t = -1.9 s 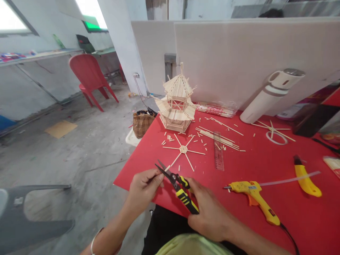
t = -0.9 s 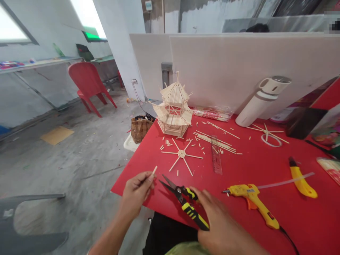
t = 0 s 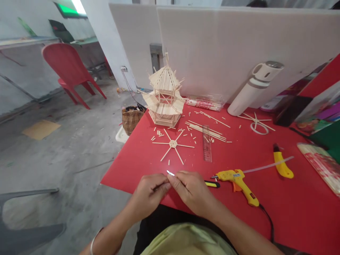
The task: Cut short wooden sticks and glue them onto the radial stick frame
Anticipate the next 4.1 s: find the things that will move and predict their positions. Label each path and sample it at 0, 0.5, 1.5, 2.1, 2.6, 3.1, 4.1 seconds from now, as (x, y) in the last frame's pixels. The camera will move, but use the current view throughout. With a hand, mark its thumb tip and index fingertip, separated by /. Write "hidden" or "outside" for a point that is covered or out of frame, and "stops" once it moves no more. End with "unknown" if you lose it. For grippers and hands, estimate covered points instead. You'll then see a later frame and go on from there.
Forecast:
yellow and black snips: (198, 186) (198, 186) (190, 197) (191, 192) (186, 196) stops
thin wooden stick: (164, 183) (159, 177) (154, 172) (160, 159) (165, 182) (167, 170) (154, 166)
short wooden stick piece: hidden (167, 162) (164, 163) (164, 161) (180, 173) (176, 173) (155, 161)
left hand: (172, 182)/(170, 196) (166, 176)/(166, 186) (155, 172)/(158, 175) (162, 159)/(161, 166) (182, 175)/(178, 174) (170, 164)/(173, 173) (155, 168)/(160, 174)
right hand: (170, 178)/(179, 192) (164, 163)/(172, 178) (206, 218)/(196, 190) (200, 211)/(198, 183) (189, 184)/(185, 176) (177, 168)/(176, 172) (156, 163)/(155, 160)

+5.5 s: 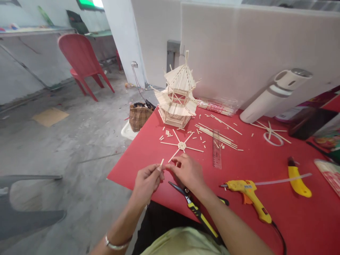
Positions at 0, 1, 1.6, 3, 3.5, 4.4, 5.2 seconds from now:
yellow and black snips: (192, 202) (192, 202) (192, 202) (192, 202) (192, 202) (192, 202) (210, 206)
thin wooden stick: (160, 166) (172, 169) (173, 169) (171, 168) (171, 168) (166, 168) (160, 167)
left hand: (163, 165)/(165, 172) (175, 168)/(174, 180) (177, 169)/(175, 182) (173, 169)/(172, 180) (173, 169)/(172, 181) (168, 168)/(170, 173) (164, 169)/(164, 174)
right hand: (168, 164)/(172, 164) (175, 165)/(173, 167) (177, 165)/(175, 167) (173, 165)/(172, 166) (174, 165)/(173, 166) (182, 164)/(182, 168) (222, 244)/(204, 204)

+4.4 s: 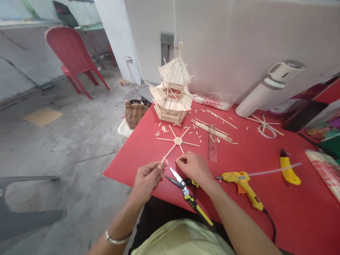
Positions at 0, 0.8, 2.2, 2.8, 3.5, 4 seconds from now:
yellow and black snips: (189, 193) (205, 198) (179, 181) (179, 184) (180, 188) (189, 188)
thin wooden stick: (161, 164) (155, 162) (166, 164) (166, 171) (167, 174) (157, 173)
left hand: (164, 163)/(166, 168) (159, 164)/(160, 169) (167, 169)/(167, 179) (167, 175)/(161, 188) (167, 178)/(167, 183) (163, 169)/(162, 177)
right hand: (178, 159)/(179, 163) (216, 232)/(200, 196) (192, 206)/(182, 171) (194, 212)/(183, 174) (194, 218)/(185, 177) (203, 212)/(189, 183)

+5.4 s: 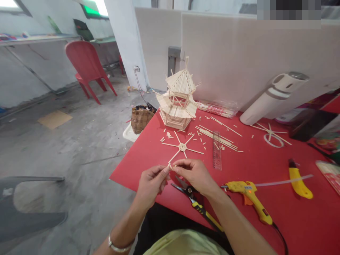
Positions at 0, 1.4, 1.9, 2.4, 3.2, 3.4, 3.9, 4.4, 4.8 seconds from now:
yellow and black snips: (195, 200) (195, 200) (195, 200) (195, 200) (195, 200) (195, 200) (196, 196) (209, 206) (206, 198)
thin wooden stick: (167, 169) (178, 172) (178, 170) (178, 170) (177, 168) (176, 165) (182, 164) (180, 166) (192, 165)
short wooden stick piece: (172, 166) (184, 168) (183, 168) (183, 167) (182, 165) (186, 167) (194, 166) (194, 166) hidden
left hand: (169, 167)/(170, 177) (182, 171)/(183, 178) (182, 169)/(182, 180) (181, 170)/(182, 178) (178, 170)/(180, 177) (177, 168)/(178, 173) (186, 165)/(183, 175) (185, 166)/(182, 173) (195, 167)/(189, 179)
right hand: (173, 167)/(171, 168) (183, 165)/(180, 168) (183, 164)/(179, 168) (183, 163)/(180, 167) (182, 164)/(180, 166) (185, 166)/(184, 169) (201, 211)/(206, 187) (226, 237)/(212, 202) (221, 233)/(206, 188)

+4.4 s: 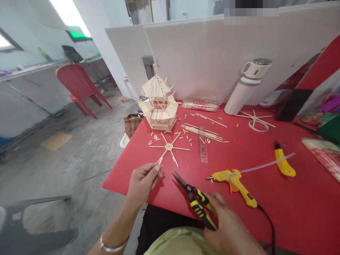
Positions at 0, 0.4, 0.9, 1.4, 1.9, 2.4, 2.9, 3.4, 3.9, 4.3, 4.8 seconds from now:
yellow and black snips: (196, 200) (190, 192) (185, 187) (182, 190) (183, 189) (183, 187) (175, 178) (166, 164) (167, 160) (169, 163) (171, 164)
thin wooden stick: (158, 166) (167, 163) (171, 168) (166, 174) (168, 171) (167, 172) (160, 165) (152, 151) (153, 147) (156, 148) (157, 149)
left hand: (161, 165)/(162, 172) (169, 165)/(166, 177) (170, 172)/(168, 183) (170, 175)/(170, 181) (167, 173)/(162, 186) (167, 172)/(167, 181) (161, 166)/(161, 171) (153, 152)/(154, 156) (154, 149)/(155, 152) (159, 151)/(153, 161) (160, 151)/(155, 159)
right hand: (211, 227)/(198, 195) (199, 223)/(187, 183) (196, 213)/(189, 178) (193, 218)/(183, 183) (193, 216)/(184, 181) (192, 215)/(184, 180) (183, 203)/(175, 175) (172, 186)/(166, 167) (172, 181)/(167, 165) (174, 185)/(167, 161) (175, 187)/(167, 161)

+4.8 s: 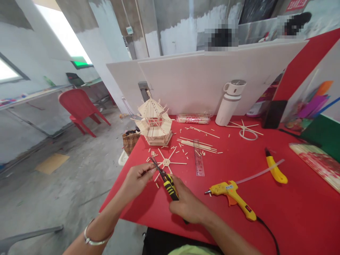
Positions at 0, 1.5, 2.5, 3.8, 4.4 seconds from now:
yellow and black snips: (168, 182) (181, 203) (186, 199) (192, 209) (187, 209)
thin wooden stick: (154, 168) (165, 176) (163, 176) (155, 182) (164, 185)
left hand: (157, 169)/(153, 178) (168, 176)/(164, 186) (166, 177)/(165, 183) (160, 186)/(157, 189) (166, 185)/(167, 192)
right hand: (174, 206)/(165, 179) (187, 225)/(173, 207) (193, 208)/(180, 200) (196, 235)/(185, 207) (192, 234)/(182, 200)

